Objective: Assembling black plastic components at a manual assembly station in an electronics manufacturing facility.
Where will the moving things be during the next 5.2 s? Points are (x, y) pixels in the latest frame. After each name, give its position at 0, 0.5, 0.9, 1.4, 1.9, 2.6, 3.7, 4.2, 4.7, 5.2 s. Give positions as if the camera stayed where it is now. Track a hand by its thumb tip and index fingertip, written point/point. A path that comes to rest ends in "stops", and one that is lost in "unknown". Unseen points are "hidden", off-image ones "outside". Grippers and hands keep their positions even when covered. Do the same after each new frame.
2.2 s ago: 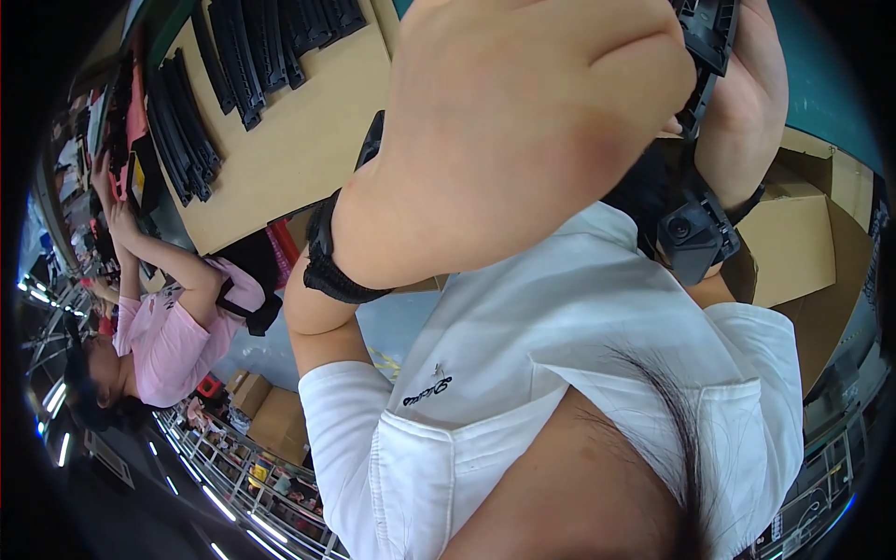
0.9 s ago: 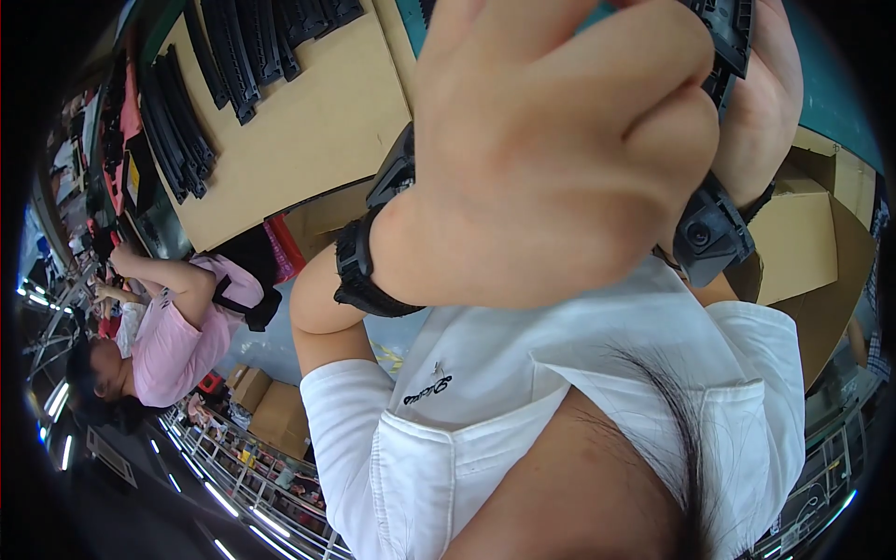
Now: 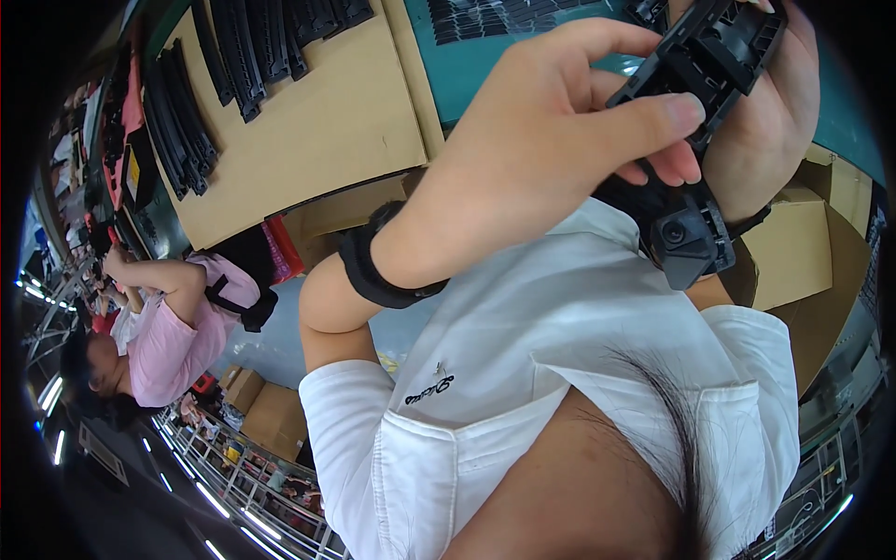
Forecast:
long black plastic trim piece: (707, 67) (728, 52) (705, 40) (712, 50) (694, 50) (678, 64) (666, 61) (639, 103) (597, 162) outside
left hand: (681, 157)/(673, 134) (590, 73)/(564, 51) (563, 45)/(551, 37) (564, 48)/(554, 49) (513, 83)/outside (511, 80)/(533, 0) (578, 108)/(636, 54) (611, 63)/(590, 101) (569, 137)/(566, 181) (472, 92)/(477, 54)

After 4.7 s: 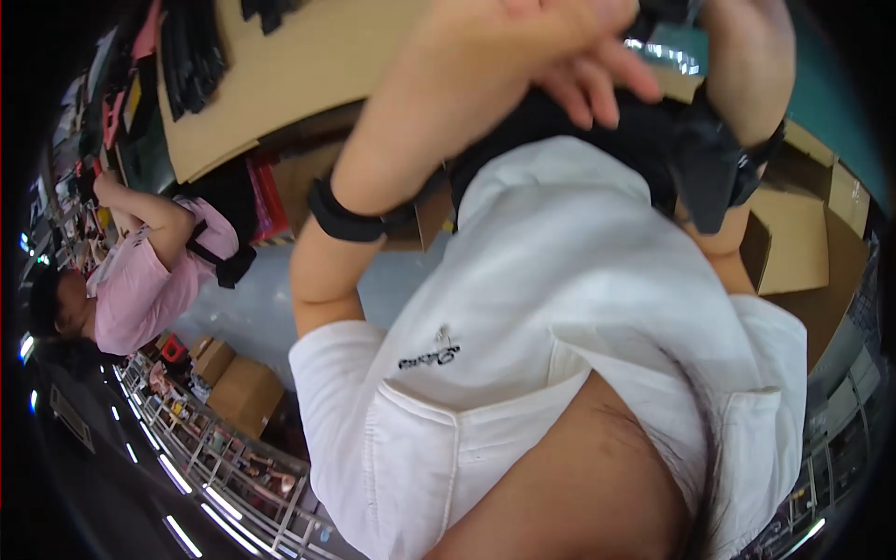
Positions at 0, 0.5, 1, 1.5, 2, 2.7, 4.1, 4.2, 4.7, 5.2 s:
long black plastic trim piece: (662, 14) outside outside outside stops
long black plastic trim piece: hidden outside outside outside outside (752, 12) hidden hidden hidden hidden
left hand: (624, 21)/(615, 67) outside outside (564, 0)/outside (538, 54)/outside (603, 21)/(594, 0) (665, 37)/(670, 21) (659, 27)/(662, 14) (680, 33)/(667, 30) (696, 40)/(669, 47)

